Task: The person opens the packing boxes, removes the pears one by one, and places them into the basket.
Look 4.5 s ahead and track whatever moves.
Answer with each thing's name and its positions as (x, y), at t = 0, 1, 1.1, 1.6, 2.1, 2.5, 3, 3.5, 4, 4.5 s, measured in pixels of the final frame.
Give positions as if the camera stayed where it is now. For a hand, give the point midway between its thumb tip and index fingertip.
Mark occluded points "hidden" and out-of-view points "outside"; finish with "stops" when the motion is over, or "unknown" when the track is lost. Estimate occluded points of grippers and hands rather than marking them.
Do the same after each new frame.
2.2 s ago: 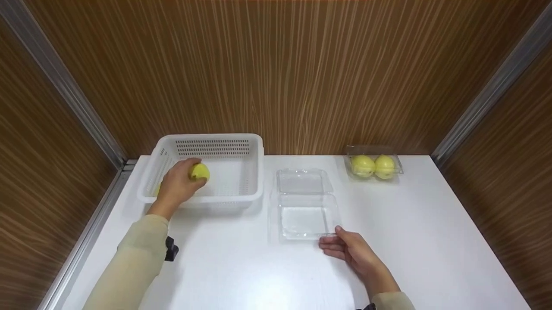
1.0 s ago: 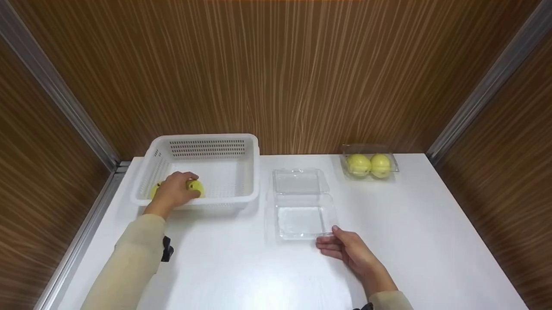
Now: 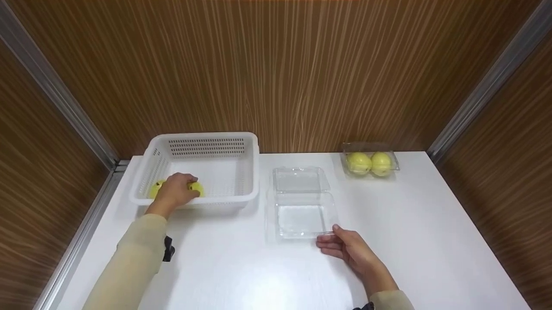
clear plastic clamshell box: (303, 203) (303, 203) (303, 203) (303, 203) (303, 203) (303, 203) (304, 203) (300, 194) (286, 182) (281, 182)
left hand: (203, 183) (202, 183) (202, 182) (203, 179) (254, 186) (284, 211) (286, 203) (299, 204) (300, 197) (296, 193)
right hand: (331, 229) (331, 230) (331, 229) (330, 229) (330, 229) (330, 230) (330, 230) (331, 210) (319, 192) (314, 190)

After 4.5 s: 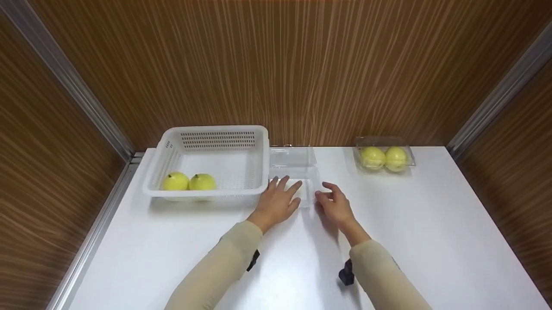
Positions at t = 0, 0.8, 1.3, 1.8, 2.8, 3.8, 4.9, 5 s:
clear plastic clamshell box: (385, 154) (385, 154) (384, 152) (382, 156) (374, 176) (365, 192) (360, 204) (359, 204)
yellow pear: (373, 158) (373, 158) (373, 157) (370, 160) (362, 180) (353, 196) (349, 206) (348, 206)
yellow pear: (396, 158) (396, 158) (396, 157) (395, 160) (387, 182) (380, 199) (370, 207) (370, 207)
left hand: (306, 188) (375, 161) (382, 172) (376, 175) (364, 192) (356, 210) (371, 208) (372, 205)
right hand: (325, 185) (397, 156) (397, 160) (396, 164) (392, 184) (387, 200) (376, 211) (378, 206)

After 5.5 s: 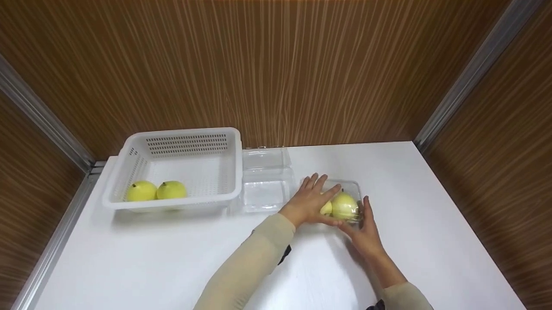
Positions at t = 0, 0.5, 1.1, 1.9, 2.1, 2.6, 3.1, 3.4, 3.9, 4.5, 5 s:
left hand: (344, 202) (345, 201) (345, 200) (342, 201) (338, 202) (335, 202) (332, 203) (331, 204) (331, 204) (328, 204) (325, 193)
right hand: (357, 205) (361, 206) (360, 204) (347, 201) (343, 200) (343, 201) (342, 202) (345, 204) (348, 205) (350, 205) (356, 194)

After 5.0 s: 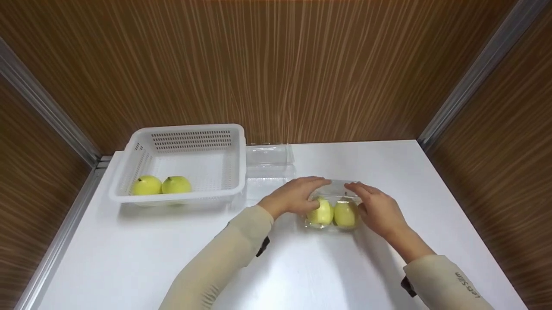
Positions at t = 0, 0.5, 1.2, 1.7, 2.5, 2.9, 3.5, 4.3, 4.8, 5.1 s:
clear plastic clamshell box: (332, 206) (333, 200) (332, 190) (329, 189) (328, 194) stops
left hand: (328, 190) (323, 170) (309, 161) (312, 167) (334, 207) stops
right hand: (358, 191) (365, 171) (361, 171) (357, 174) (367, 186) (366, 193) (365, 199) stops

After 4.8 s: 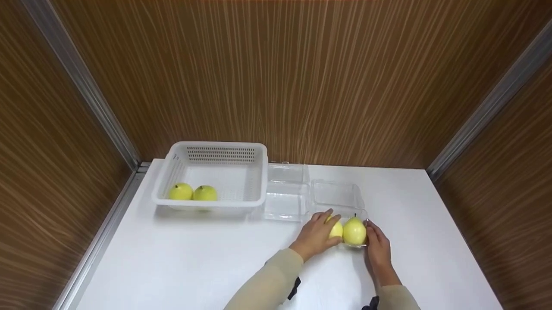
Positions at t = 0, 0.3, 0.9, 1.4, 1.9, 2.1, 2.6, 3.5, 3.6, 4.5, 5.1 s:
yellow pear: (332, 228) (332, 227) (332, 218) (273, 190) (241, 186) (232, 186) (223, 190) (226, 192) (226, 192) (228, 197) hidden
left hand: (345, 224) (345, 224) (342, 213) (284, 184) (251, 180) (243, 180) (236, 184) (240, 186) (240, 186) (237, 190) (248, 184)
right hand: (373, 220) (373, 220) (375, 220) (368, 240) (364, 243) stops

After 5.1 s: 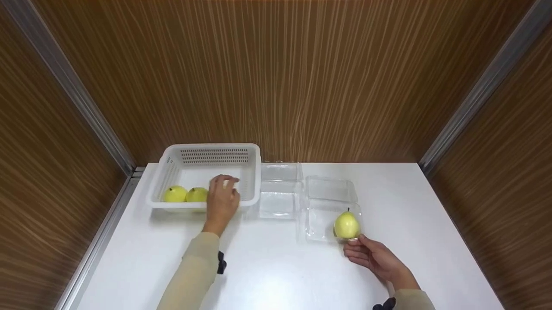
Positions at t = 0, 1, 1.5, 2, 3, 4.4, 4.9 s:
yellow pear: (347, 226) (347, 226) (349, 227) (349, 227) (343, 226) (278, 186) (243, 181)
left hand: (242, 183) (345, 219) (359, 218) (361, 223) (355, 219) (289, 181) (256, 177)

